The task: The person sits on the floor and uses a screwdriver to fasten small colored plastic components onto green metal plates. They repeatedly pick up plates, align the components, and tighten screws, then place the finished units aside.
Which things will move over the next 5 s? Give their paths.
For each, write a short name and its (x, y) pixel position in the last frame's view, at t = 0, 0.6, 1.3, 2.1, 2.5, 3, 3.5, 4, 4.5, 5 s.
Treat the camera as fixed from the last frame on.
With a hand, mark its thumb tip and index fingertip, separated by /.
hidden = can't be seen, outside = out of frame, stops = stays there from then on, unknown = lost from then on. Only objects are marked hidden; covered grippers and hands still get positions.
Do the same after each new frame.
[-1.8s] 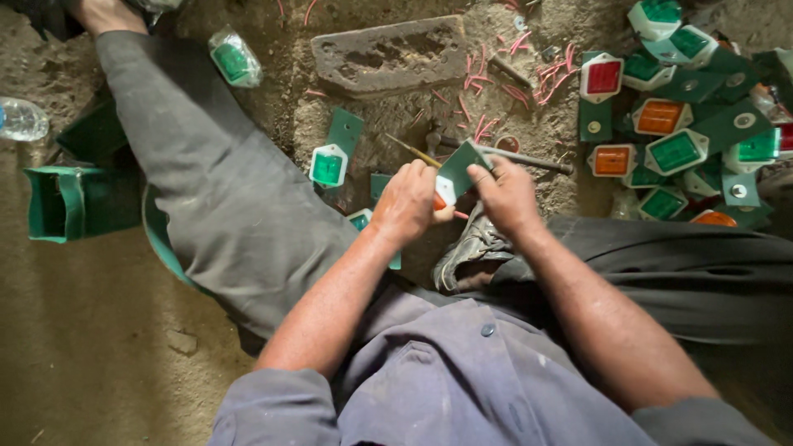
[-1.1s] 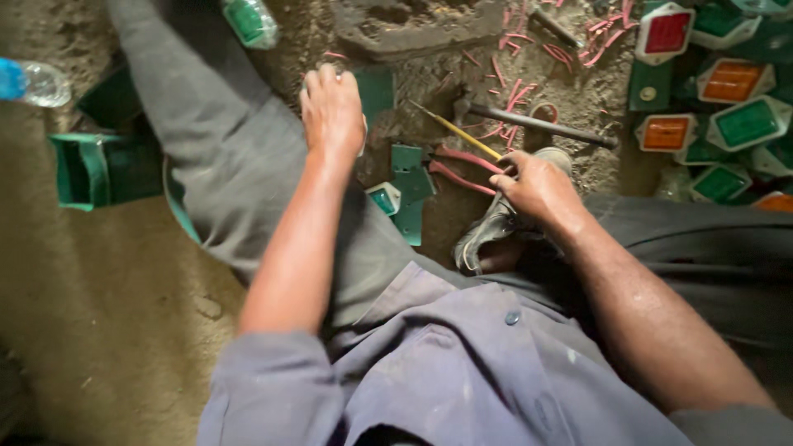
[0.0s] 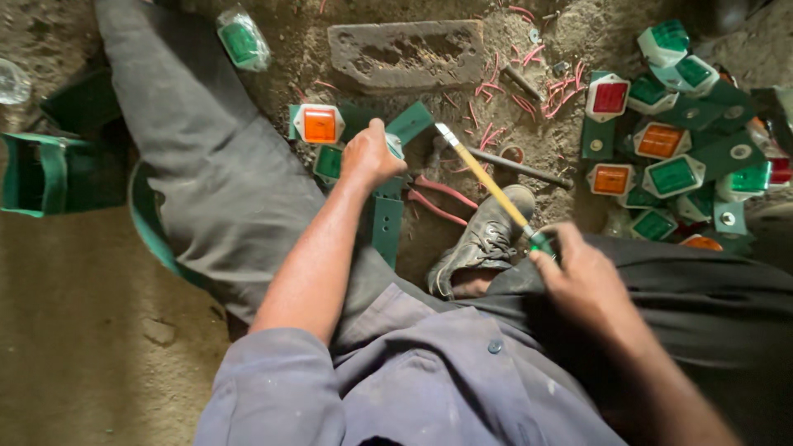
green light on green plate: (399, 134) (402, 132) (404, 130) (404, 132) (398, 126) (395, 129) (367, 134) (381, 142) (384, 143) (387, 140)
yellow screwdriver with green handle: (498, 195) (462, 211) (464, 208) (467, 209) (462, 207) (462, 204) (445, 203) (454, 220) (451, 216) (463, 209)
left hand: (400, 160)/(379, 134) (404, 157)/(384, 144) (405, 158)/(386, 144) (406, 165)/(403, 124) (400, 161)/(406, 143) (391, 157)/(387, 127) (369, 155)/(366, 152) (381, 165)/(375, 161) stops
right hand: (531, 251)/(545, 231) (499, 263)/(504, 238) (501, 263)/(505, 236) (498, 248)/(499, 259) (499, 238)/(495, 254) (505, 239)/(502, 266) (480, 226)/(479, 248) (493, 251)/(495, 270) (490, 256)/(504, 264) (504, 245)/(521, 245)

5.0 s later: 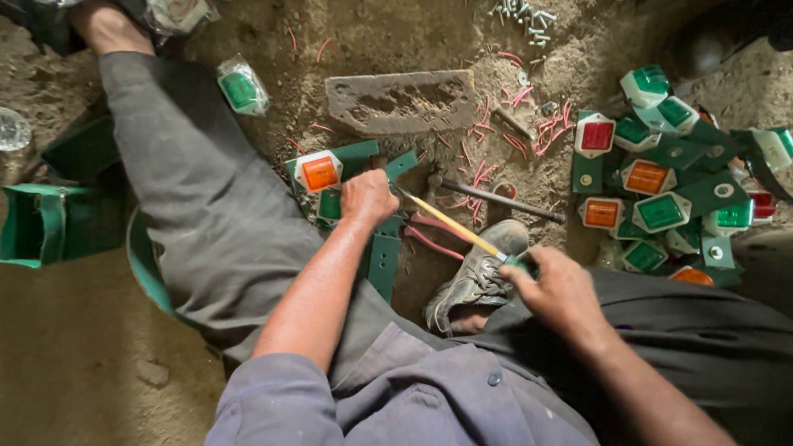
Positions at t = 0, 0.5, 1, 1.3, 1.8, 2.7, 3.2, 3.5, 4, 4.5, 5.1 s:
green light on green plate: (393, 172) (393, 170) (393, 168) (392, 173) (413, 183) (470, 300) (480, 245) (400, 170) stops
yellow screwdriver with green handle: (466, 234) (459, 235) (459, 238) (461, 235) (470, 239) (471, 255) (471, 263) (484, 239) (469, 242) (467, 240) (460, 241)
left hand: (387, 193)/(382, 188) (389, 192)/(382, 185) (386, 190)/(380, 168) (387, 199)/(383, 160) (412, 200)/(392, 176) (459, 311)/(472, 333) (448, 250)/(448, 231) (408, 197)/(387, 154) (407, 192)/(388, 175) (406, 192)/(390, 169) (405, 190)/(389, 176)
right hand: (506, 269)/(522, 267) (503, 264)/(512, 268) (495, 272)/(505, 277) (497, 269)/(513, 267) (508, 288)/(518, 274) (495, 292)/(499, 281) (497, 284)/(500, 272) (523, 292)/(529, 280) (511, 293)/(516, 275) (508, 291)/(514, 273) (499, 290)/(495, 283)

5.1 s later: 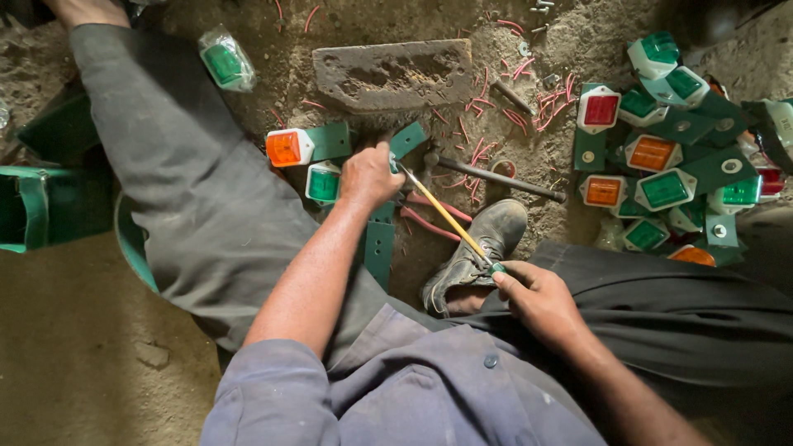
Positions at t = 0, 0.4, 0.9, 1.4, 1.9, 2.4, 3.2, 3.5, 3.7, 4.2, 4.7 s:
left hand: (400, 173)/(384, 159) (390, 171)/(384, 158) (390, 171)/(384, 164) (388, 171)/(386, 169) stops
right hand: (495, 277)/(492, 269) (498, 276)/(506, 256) (501, 267)/(511, 261) (500, 267)/(509, 276) (495, 262)/(507, 279) (498, 259)/(505, 271) (498, 252)/(488, 280) (501, 255)/(513, 260) (492, 257)/(479, 283) (491, 261)/(485, 259) (492, 257)/(486, 261)

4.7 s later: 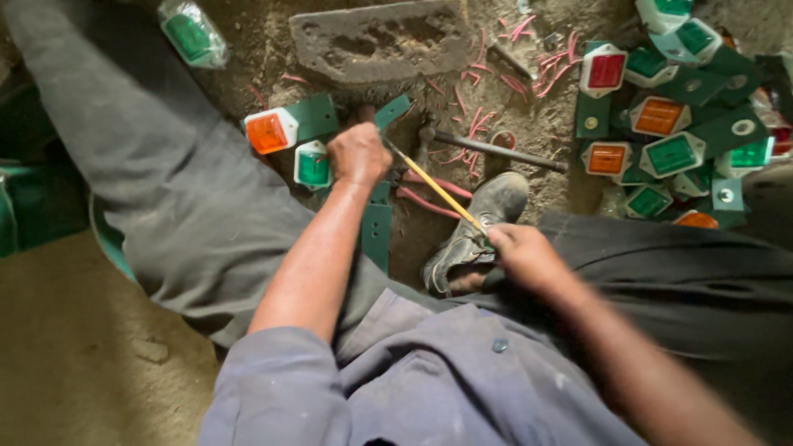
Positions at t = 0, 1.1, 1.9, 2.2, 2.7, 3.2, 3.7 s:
right hand: (491, 232)/(484, 236) (492, 231)/(494, 256) (487, 226)/(486, 256) (490, 228)/(501, 242) (492, 231)/(500, 233) (485, 234)/(493, 228) (487, 231)/(486, 230)

